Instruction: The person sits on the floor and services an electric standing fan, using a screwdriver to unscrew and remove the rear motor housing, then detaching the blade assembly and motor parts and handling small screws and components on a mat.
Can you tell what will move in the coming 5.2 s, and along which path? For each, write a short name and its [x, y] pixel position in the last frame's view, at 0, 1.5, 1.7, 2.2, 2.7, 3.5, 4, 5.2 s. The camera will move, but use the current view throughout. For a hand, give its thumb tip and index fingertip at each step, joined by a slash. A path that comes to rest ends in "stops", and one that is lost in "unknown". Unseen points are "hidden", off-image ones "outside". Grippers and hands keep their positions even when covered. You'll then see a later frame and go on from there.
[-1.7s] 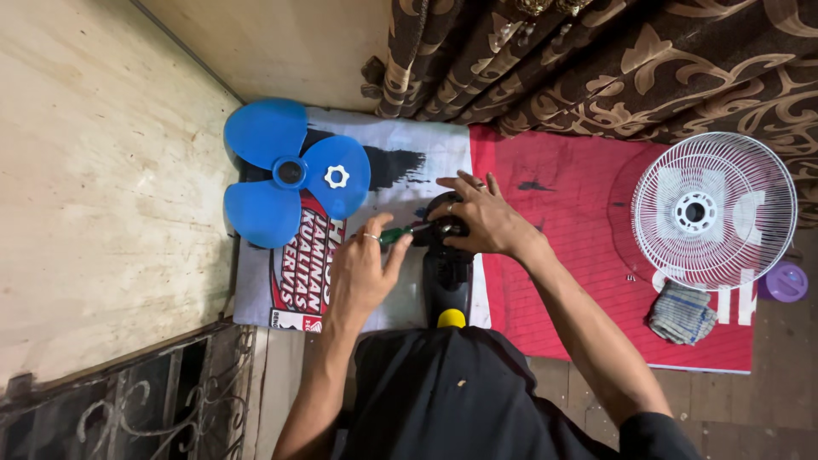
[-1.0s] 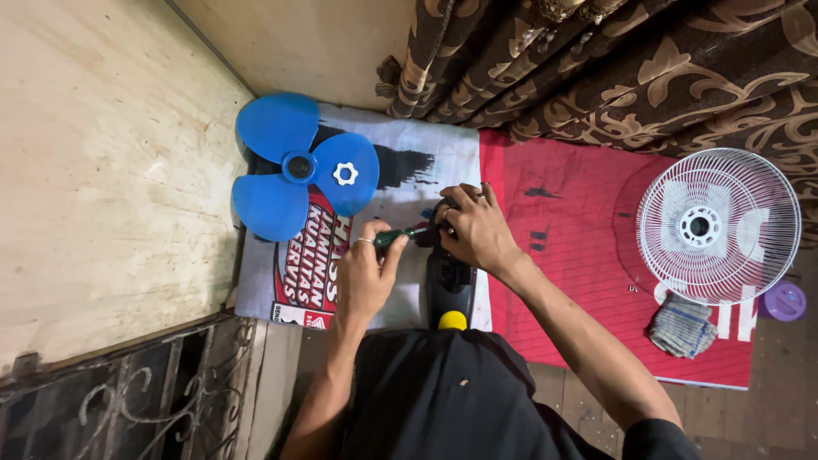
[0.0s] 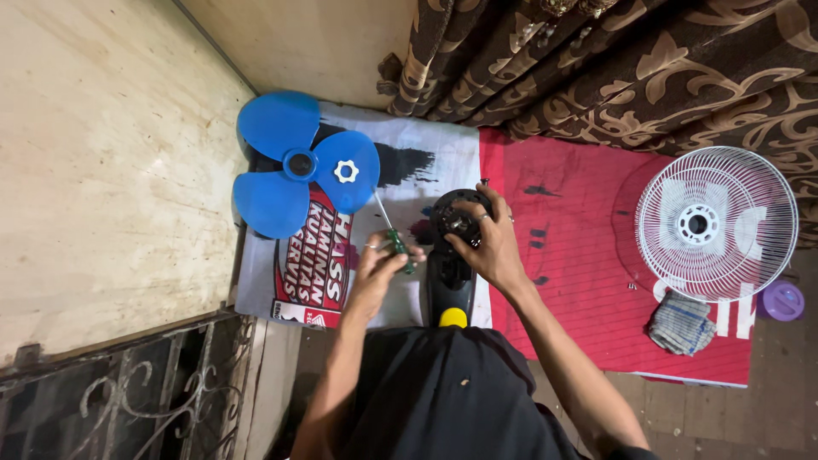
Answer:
green-handled screwdriver: [394, 238] [423, 218] [411, 226] [393, 244] [401, 238] [400, 237] [393, 228] [429, 256]
left hand: [401, 256]/[400, 240] [436, 225]/[427, 214] [420, 235]/[405, 221] [388, 254]/[383, 241] [396, 247]/[389, 236] [394, 248]/[391, 235] [384, 225]/[369, 223] [418, 265]/[418, 253]
right hand: [449, 238]/[461, 202] [454, 241]/[475, 199] [453, 240]/[475, 200] [453, 240]/[476, 199] [453, 240]/[476, 199] [453, 240]/[475, 200] [453, 240]/[471, 201] [462, 246]/[460, 228]

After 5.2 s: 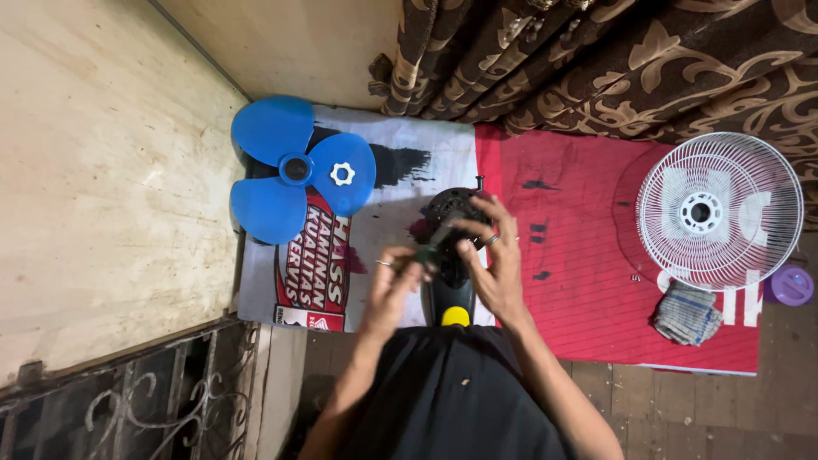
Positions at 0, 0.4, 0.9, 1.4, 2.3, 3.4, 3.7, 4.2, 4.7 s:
green-handled screwdriver: [428, 256] [483, 264] stops
left hand: [418, 265]/[417, 253] [433, 246]/[431, 243] [434, 223]/[430, 220] [437, 224]/[431, 219] [435, 227]/[431, 220] [436, 224]/[432, 217] [433, 224]/[430, 219] [432, 228]/[432, 218] [436, 230]/[432, 217]
right hand: [460, 244]/[458, 226] [495, 238]/[473, 249] [497, 237]/[494, 218] stops

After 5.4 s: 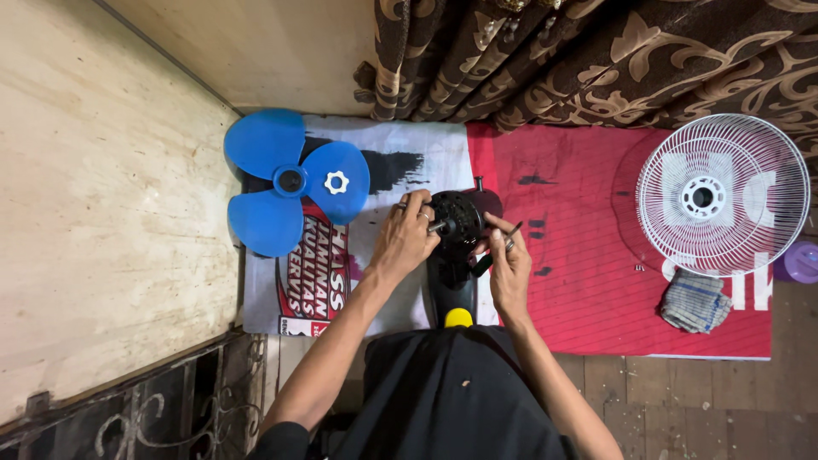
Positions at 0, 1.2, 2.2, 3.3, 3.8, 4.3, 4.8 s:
green-handled screwdriver: [486, 262] [500, 254] [487, 258] [475, 217] [482, 268] hidden hidden
black fan motor with stand: [456, 239] [454, 241] [452, 238] [425, 236] [453, 240] [488, 237] [488, 233]
left hand: [433, 234]/[429, 218] [477, 261]/[414, 219] [466, 267]/[412, 223] [352, 209]/[362, 192] [403, 220]/[407, 201] [441, 212]/[451, 196] [459, 232]/[468, 225]
right hand: [497, 233]/[487, 217] [501, 198]/[489, 222] [494, 197]/[469, 209] [458, 203]/[451, 218] [497, 200]/[465, 213] [514, 206]/[493, 203] [538, 202]/[496, 195]

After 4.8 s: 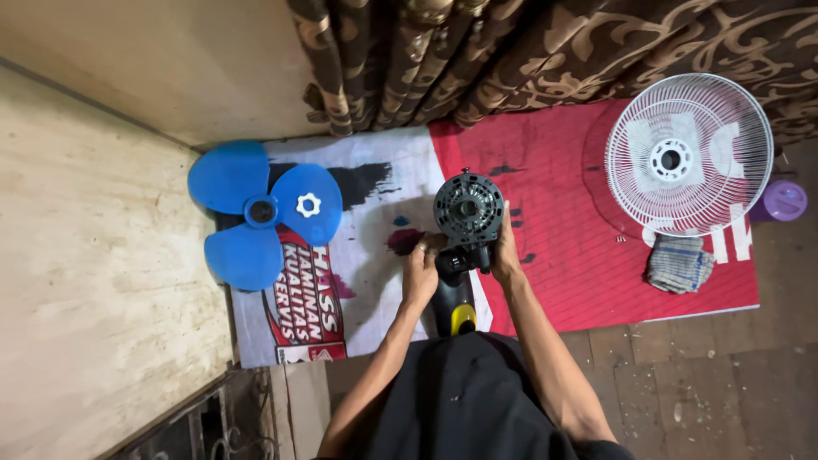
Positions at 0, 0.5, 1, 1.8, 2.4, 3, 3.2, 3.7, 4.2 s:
green-handled screwdriver: hidden hidden hidden [543, 253] [576, 276] [601, 282] [602, 281] [602, 283] [591, 283]
black fan motor with stand: [465, 230] [480, 226] [511, 211] [521, 216] stops
left hand: [437, 233]/[445, 224] [446, 243]/[452, 228] [485, 248]/[503, 220] [496, 251]/[512, 227] [550, 255]/[552, 247] [593, 251]/[592, 243] [600, 246]/[597, 231] [604, 243]/[602, 229] [600, 260]/[590, 247]
right hand: [510, 190]/[469, 189] [509, 195]/[484, 191] [550, 183]/[517, 181] [539, 237]/[531, 235] [571, 265]/[559, 263] [595, 271]/[584, 270] [596, 269]/[585, 270] [596, 269]/[585, 272] [589, 267]/[576, 268]

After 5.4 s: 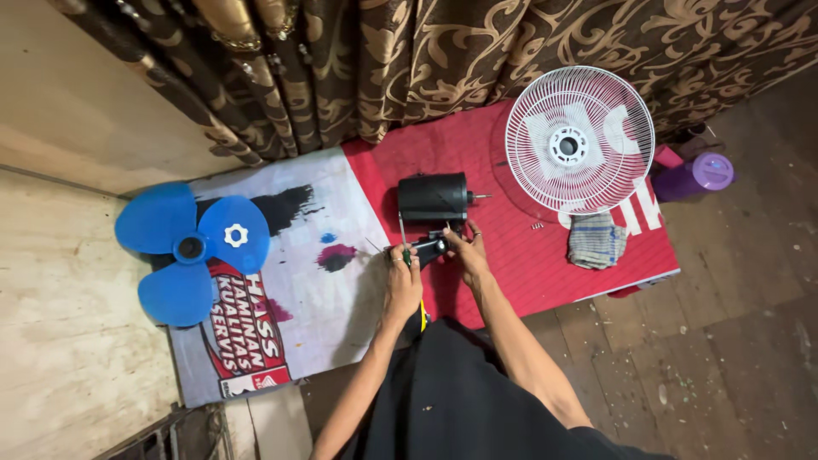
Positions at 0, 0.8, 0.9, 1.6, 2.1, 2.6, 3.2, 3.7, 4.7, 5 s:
green-handled screwdriver: [405, 249] [348, 268] [347, 274] [314, 261] [320, 269] [309, 274] [312, 268] [312, 267] stops
black fan motor with stand: [433, 217] [395, 226] [387, 229] [341, 256] stops
left hand: [417, 248]/[409, 233] [363, 264]/[357, 251] [360, 266]/[353, 254] [330, 259]/[316, 246] [329, 266]/[318, 252] [313, 279]/[306, 264] [316, 277]/[311, 262] [317, 269]/[312, 259] [321, 254]/[317, 258] [322, 254]/[318, 258]
right hand: [439, 219]/[465, 206] [394, 247]/[429, 207] [388, 250]/[422, 209] [356, 283]/[382, 209] [361, 236]/[367, 194] [355, 220]/[358, 189] [349, 210]/[348, 192] [348, 203]/[346, 199] stops

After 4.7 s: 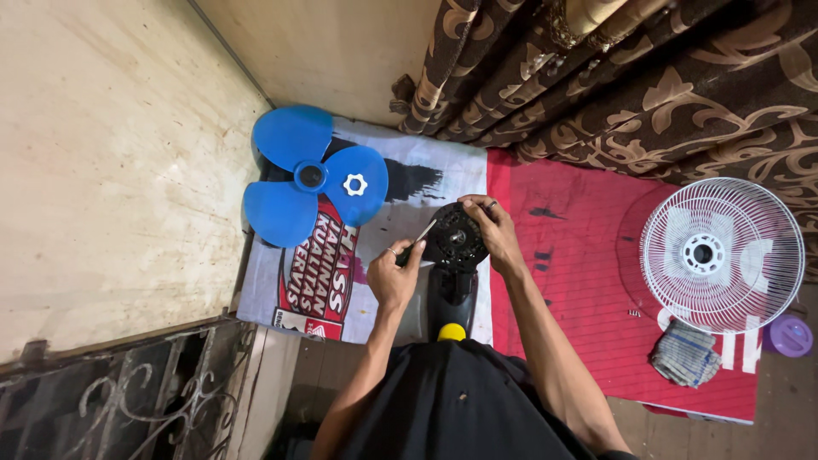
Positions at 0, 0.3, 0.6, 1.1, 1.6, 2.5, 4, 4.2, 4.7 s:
green-handled screwdriver: [412, 248] [411, 249] [412, 251] [387, 269] [417, 246] [409, 251] [410, 242] [408, 234] [406, 237]
left hand: [421, 242]/[412, 243] [423, 243]/[413, 244] [421, 242]/[412, 242] [393, 272]/[387, 269] [442, 251]/[426, 230] [433, 250]/[418, 231] [435, 243]/[418, 231] [438, 240]/[417, 224] [436, 241]/[414, 232]
right hand: [468, 203]/[461, 201] [470, 206]/[462, 204] [488, 201]/[466, 206] [491, 203]/[467, 203] [495, 243]/[492, 224] [472, 264]/[490, 236] [463, 248]/[489, 233] [464, 244]/[486, 230] [467, 252]/[485, 234]

